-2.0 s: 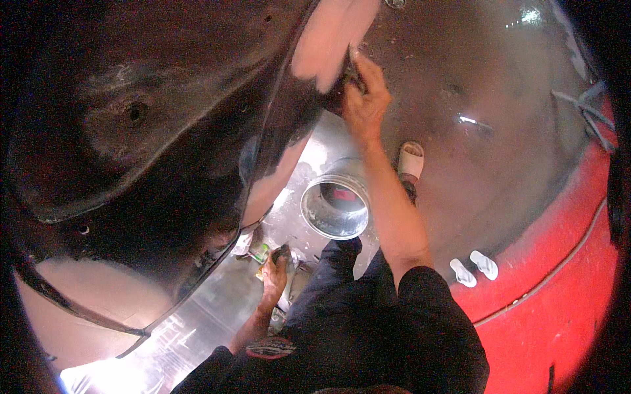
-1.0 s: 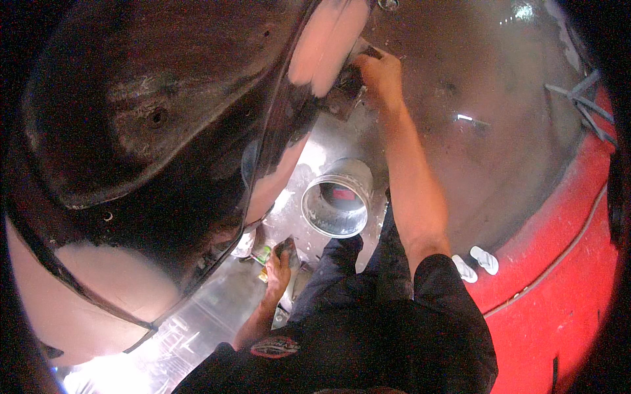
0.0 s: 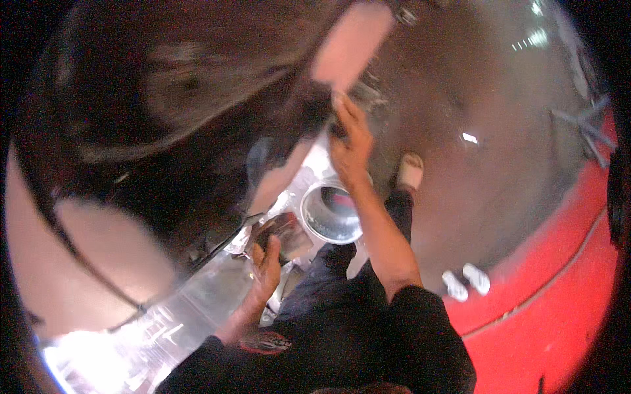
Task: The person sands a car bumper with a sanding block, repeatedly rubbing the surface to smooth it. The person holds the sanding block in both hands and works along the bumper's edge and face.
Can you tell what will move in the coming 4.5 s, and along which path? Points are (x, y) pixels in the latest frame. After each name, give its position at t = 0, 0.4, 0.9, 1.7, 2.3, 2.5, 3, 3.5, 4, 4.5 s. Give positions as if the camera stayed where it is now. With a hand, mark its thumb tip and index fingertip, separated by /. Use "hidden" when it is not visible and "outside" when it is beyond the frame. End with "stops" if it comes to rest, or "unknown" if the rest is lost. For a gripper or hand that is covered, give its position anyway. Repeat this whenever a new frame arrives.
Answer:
metal putty spreader with dark grip: (281, 237) (305, 217) (296, 204) (274, 248) (264, 261) (263, 261) (269, 256) (267, 255) (281, 253) (278, 254)
thin metal putty spreader smeared with filler: (337, 111) (334, 247) (354, 246) (419, 208) hidden hidden hidden hidden hidden hidden
left hand: (278, 237)/(276, 228) (289, 207)/(296, 194) (279, 205)/(286, 175) (258, 246)/(265, 221) (264, 260)/(263, 258) (263, 261)/(263, 259) (270, 258)/(270, 251) (267, 258)/(265, 253) (282, 257)/(280, 251) (279, 261)/(277, 250)
right hand: (338, 134)/(339, 102) (340, 269)/(321, 267) (371, 271)/(352, 260) (430, 247)/(427, 201) unknown

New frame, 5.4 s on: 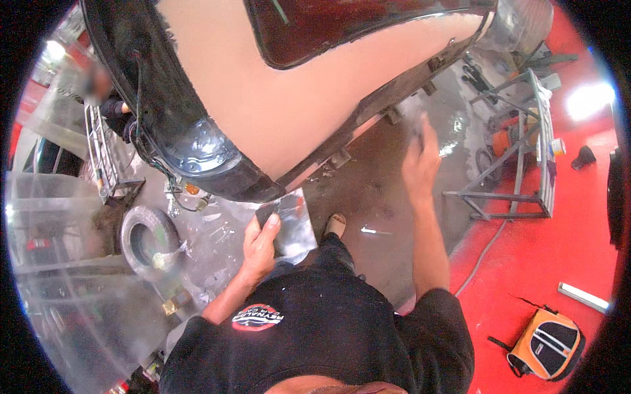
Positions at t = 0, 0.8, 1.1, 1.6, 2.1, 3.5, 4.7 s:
metal putty spreader with dark grip: (289, 225) (251, 241) (252, 239) (247, 240) (273, 230) (207, 253) (213, 241)
thin metal putty spreader smeared with filler: (416, 126) (437, 32) (404, 47) (330, 93) (315, 210) outside outside
left hand: (275, 216)/(281, 204) (237, 240)/(238, 226) (237, 235)/(243, 221) (229, 238)/(235, 218) (254, 218)/(264, 201) (186, 253)/(184, 234) (190, 242)/(190, 224)
right hand: (419, 137)/(423, 115) (435, 44)/(437, 23) (399, 63)/(402, 35) (333, 113)/(326, 72) (321, 249)/(299, 244) outside (260, 22)/(209, 3)

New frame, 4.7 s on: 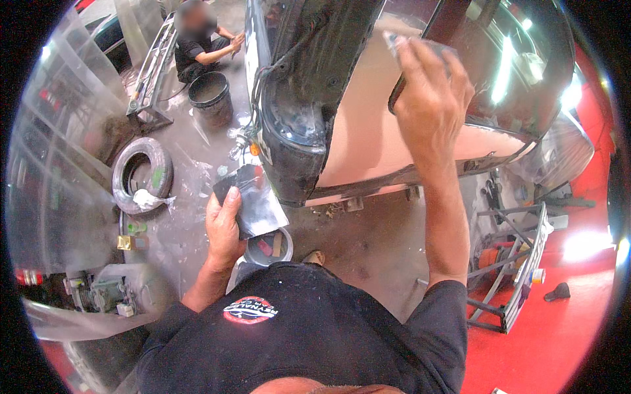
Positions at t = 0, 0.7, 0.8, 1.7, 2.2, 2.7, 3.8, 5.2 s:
metal putty spreader with dark grip: (253, 201) (268, 205) (280, 194) (241, 202) (316, 216) (400, 204) (466, 224) (491, 203)
thin metal putty spreader smeared with filler: (419, 47) (331, 168) (306, 231) (397, 90) (374, 225) (416, 249) (474, 236) (501, 212)
left hand: (234, 189)/(241, 175) (249, 191)/(260, 178) (265, 190)/(278, 178) (223, 188)/(236, 174) (311, 199)/(317, 193) (403, 197)/(397, 184) (470, 211)/(467, 209) (490, 196)/(489, 195)
right hand: (412, 80)/(400, 47) (334, 220)/(321, 195) (312, 267)/(289, 250) (367, 113)/(362, 81) (354, 248)/(354, 229) (404, 264)/(409, 248) (469, 248)/(475, 235) (501, 219)/(503, 210)

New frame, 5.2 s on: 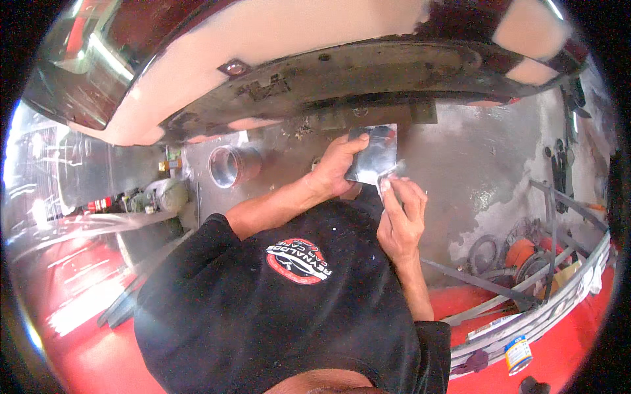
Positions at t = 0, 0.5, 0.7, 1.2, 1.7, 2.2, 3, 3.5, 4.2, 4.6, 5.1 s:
metal putty spreader with dark grip: (374, 154) (291, 133) (261, 141) (199, 181) (242, 186) (217, 170) (212, 167) stops
thin metal putty spreader smeared with filler: (388, 184) (325, 172) (320, 170) (307, 168) (312, 154) (302, 117) (312, 112) (309, 114) (314, 110) (303, 116) (297, 116)
left hand: (367, 136)/(380, 134) (285, 129)/(293, 122) (256, 146)/(260, 140) (203, 182)/(203, 181) (241, 184)/(242, 177) (217, 167)/(217, 164) (212, 165)/(211, 163) (212, 166)/(213, 164) (213, 168)/(213, 167) (213, 165)/(213, 162) (213, 165)/(214, 161)
right hand: (397, 201)/(389, 181) (338, 192)/(327, 173) (320, 180)/(324, 164) (306, 173)/(312, 164) (310, 163)/(316, 147) (299, 125)/(304, 111) (301, 122)/(302, 106) (296, 124)/(292, 110) (303, 120)/(305, 105) (293, 125)/(295, 110) (293, 126)/(294, 110)

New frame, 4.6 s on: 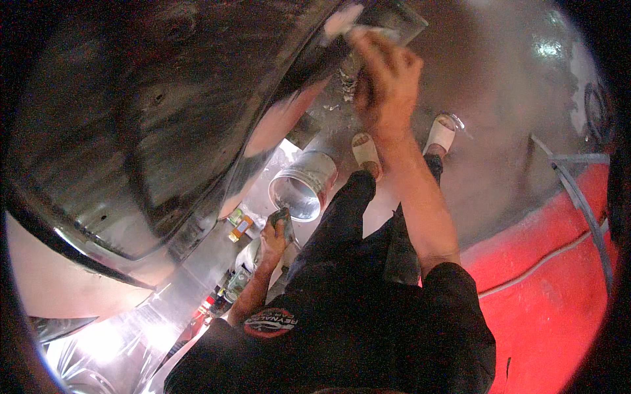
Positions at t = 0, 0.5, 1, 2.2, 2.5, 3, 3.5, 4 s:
metal putty spreader with dark grip: (283, 222) (284, 221) (283, 220) (289, 207) (322, 204) (357, 196) (365, 194) (327, 217)
thin metal putty spreader smeared with filler: (373, 35) (364, 40) (336, 68) (342, 81) (344, 218) (418, 211) (403, 212) (372, 149)
left hand: (282, 221)/(279, 215) (283, 220)/(280, 213) (281, 220)/(279, 214) (285, 207)/(281, 199) (311, 191)/(321, 180) (343, 183)/(345, 175) (357, 180)/(346, 170) (323, 214)/(319, 211)
right hand: (366, 69)/(352, 32) (369, 69)/(351, 28) (330, 96)/(314, 62) (346, 120)/(326, 88) (354, 246)/(334, 235) (431, 214)/(428, 197) (413, 224)/(398, 212) (379, 157)/(376, 138)

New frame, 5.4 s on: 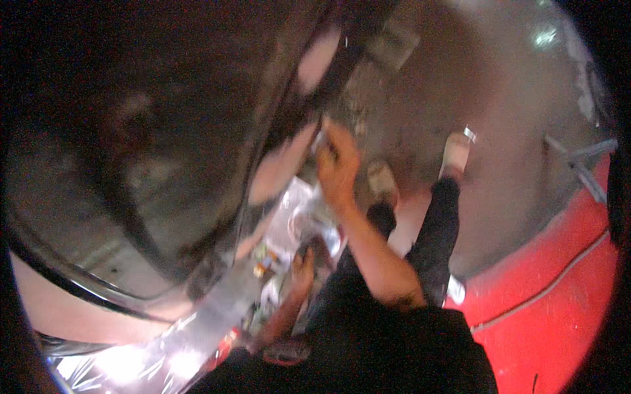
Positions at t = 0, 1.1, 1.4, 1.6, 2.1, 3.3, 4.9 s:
metal putty spreader with dark grip: (314, 251) (453, 207) (453, 167) (484, 198) (369, 107) (379, 194) (395, 283)
thin metal putty spreader smeared with filler: (320, 138) (496, 229) (548, 251) (557, 214) (519, 208) hidden hidden
left hand: (310, 251)/(306, 245) (451, 217)/(435, 183) (435, 156)/(436, 142) (476, 169)/(480, 153) (354, 110)/(314, 83) (381, 199)/(374, 197) (395, 285)/(396, 282)
right hand: (326, 152)/(330, 130) (481, 267)/(479, 252) (525, 293)/(543, 297) (535, 262)/(553, 254) (533, 229)/(522, 207) unknown

